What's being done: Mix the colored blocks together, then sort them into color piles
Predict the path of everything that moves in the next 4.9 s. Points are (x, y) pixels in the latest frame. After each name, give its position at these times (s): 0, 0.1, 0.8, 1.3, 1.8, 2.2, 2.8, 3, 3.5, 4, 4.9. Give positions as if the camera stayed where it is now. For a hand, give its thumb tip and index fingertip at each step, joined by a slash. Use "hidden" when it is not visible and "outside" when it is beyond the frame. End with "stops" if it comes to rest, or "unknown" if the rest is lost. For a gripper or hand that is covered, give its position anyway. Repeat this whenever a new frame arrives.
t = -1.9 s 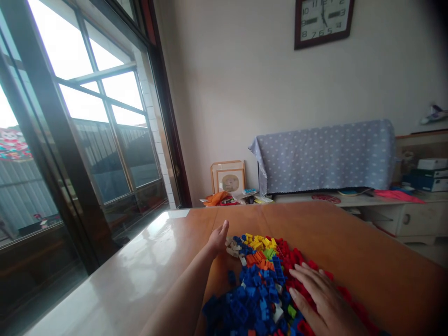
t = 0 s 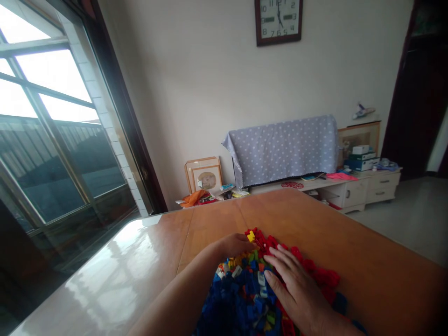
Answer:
pile of colored building blocks: (258, 287) (258, 291) outside outside (246, 324) (245, 309) (250, 323) (248, 335) outside outside outside
left hand: (259, 246)/(250, 252) (261, 254)/(254, 260) outside/(212, 284) outside/(214, 290) (222, 335)/(213, 291) outside/(216, 287) outside/(236, 309) outside/(234, 306) outside/(226, 309) outside/(234, 305) outside/(232, 300)
right hand: (270, 275)/(265, 258) (271, 274)/(265, 258) (269, 298)/(261, 282) (245, 312)/(233, 283) (242, 296)/(235, 282) (241, 238)/(244, 233) (246, 258)/(246, 258) (237, 272)/(236, 270) (287, 245)/(289, 249) (254, 261)/(258, 263) (335, 304)/(326, 271)

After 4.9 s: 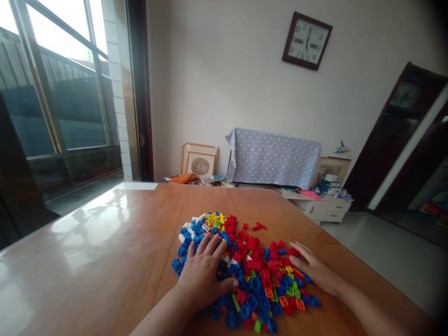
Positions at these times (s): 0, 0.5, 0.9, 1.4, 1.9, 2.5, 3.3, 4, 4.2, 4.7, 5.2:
pile of colored building blocks: (245, 271) (241, 267) (233, 264) (232, 265) (238, 272) (231, 268) (227, 259) (222, 261) (225, 261) (230, 264) (231, 265)
left hand: (238, 284)/(229, 242) (237, 282)/(230, 243) (236, 283)/(229, 243) (238, 280)/(216, 229) (208, 237)/(202, 236) (216, 243)/(208, 230) (220, 257)/(216, 243) (202, 242)/(203, 240) (202, 246)/(203, 241) (205, 246)/(203, 243) (194, 236)/(194, 234)
right hand: (292, 256)/(289, 242) (268, 284)/(263, 248) (243, 256)/(238, 233) (218, 238)/(210, 218) (274, 283)/(270, 252) (249, 311)/(244, 260) (220, 231)/(218, 218) (203, 218)/(199, 212) (203, 233)/(201, 226) (232, 247)/(232, 243) (245, 269)/(237, 256)

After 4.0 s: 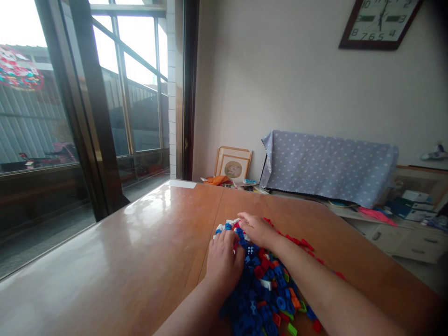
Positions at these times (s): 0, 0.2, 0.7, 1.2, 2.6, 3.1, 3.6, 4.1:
pile of colored building blocks: (262, 275) (264, 276) (270, 282) (273, 283) (273, 269) (267, 267) (270, 273) (252, 264)
left hand: (240, 249)/(241, 247) (240, 253)/(240, 247) (242, 253)/(240, 249) (231, 240)/(231, 238) (287, 326)/(278, 273) (279, 310)/(265, 256) (281, 314)/(258, 248) (265, 284)/(243, 243)
right hand: (241, 223)/(237, 216) (240, 239)/(237, 231) (273, 262)/(271, 257) (290, 293)/(280, 274) (253, 219)/(254, 216) (242, 230)/(242, 227) (249, 237)/(244, 240) (224, 223)/(225, 223)

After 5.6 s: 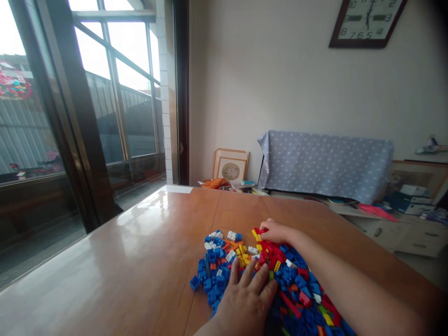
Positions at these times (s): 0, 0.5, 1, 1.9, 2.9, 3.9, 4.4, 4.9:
pile of colored building blocks: (270, 280) (268, 287) (273, 290) (275, 291) (275, 292) (268, 297) (274, 289) (268, 291)
left hand: (277, 322)/(284, 285) (282, 324)/(259, 261) (287, 334)/(273, 266) outside/(285, 285) (276, 301)/(267, 264) (220, 239)/(223, 234) (219, 246)/(220, 241) (244, 257)/(242, 250)
right hand: (261, 239)/(261, 235) (259, 253)/(256, 254) (294, 229)/(293, 232) (262, 251)/(259, 248) (320, 327)/(311, 275) (249, 261)/(246, 233) (224, 335)/(220, 297) (271, 281)/(264, 270)

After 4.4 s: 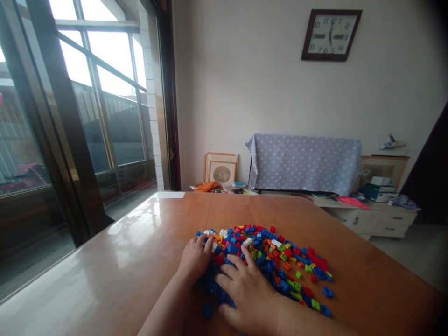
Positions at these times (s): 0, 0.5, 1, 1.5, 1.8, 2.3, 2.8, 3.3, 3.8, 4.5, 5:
pile of colored building blocks: (260, 273) (256, 276) (257, 275) (268, 270) (266, 268) (270, 268) (259, 260) (263, 258) (258, 255) (262, 256) (264, 259)
left hand: (213, 243)/(213, 239) (234, 248)/(233, 244) (217, 228)/(221, 230) (187, 225)/(195, 229) (194, 226)/(198, 231) (216, 240)/(211, 233) (216, 250)/(215, 237) (214, 244)/(212, 235) (219, 240)/(213, 233) (258, 281)/(242, 243) (207, 227)/(204, 227)
right hand: (219, 313)/(215, 285) (258, 267)/(252, 259) (259, 267)/(252, 253) (216, 303)/(212, 292) (266, 264)/(256, 253) outside/(295, 290) (264, 288)/(264, 251) (248, 324)/(241, 268) (267, 252)/(270, 232) (282, 240)/(279, 232) (308, 234)/(304, 232)

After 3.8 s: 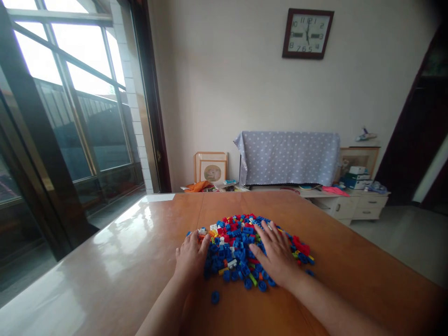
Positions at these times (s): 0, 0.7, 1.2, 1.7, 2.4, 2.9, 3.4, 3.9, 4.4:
pile of colored building blocks: (246, 249) (250, 249) (253, 252) (251, 249) (262, 248) (266, 246) (266, 250) (263, 244) (263, 248)
left hand: (209, 238)/(203, 233) (247, 273)/(231, 239) (196, 227)/(194, 227) unknown
right hand: (254, 245)/(257, 226) (268, 232)/(266, 225) (292, 225)/(289, 223) (294, 222)/(289, 224) (301, 218)/(293, 225) (301, 218)/(291, 221) (295, 221)/(288, 223) (298, 219)/(290, 223) (299, 220)/(290, 224)

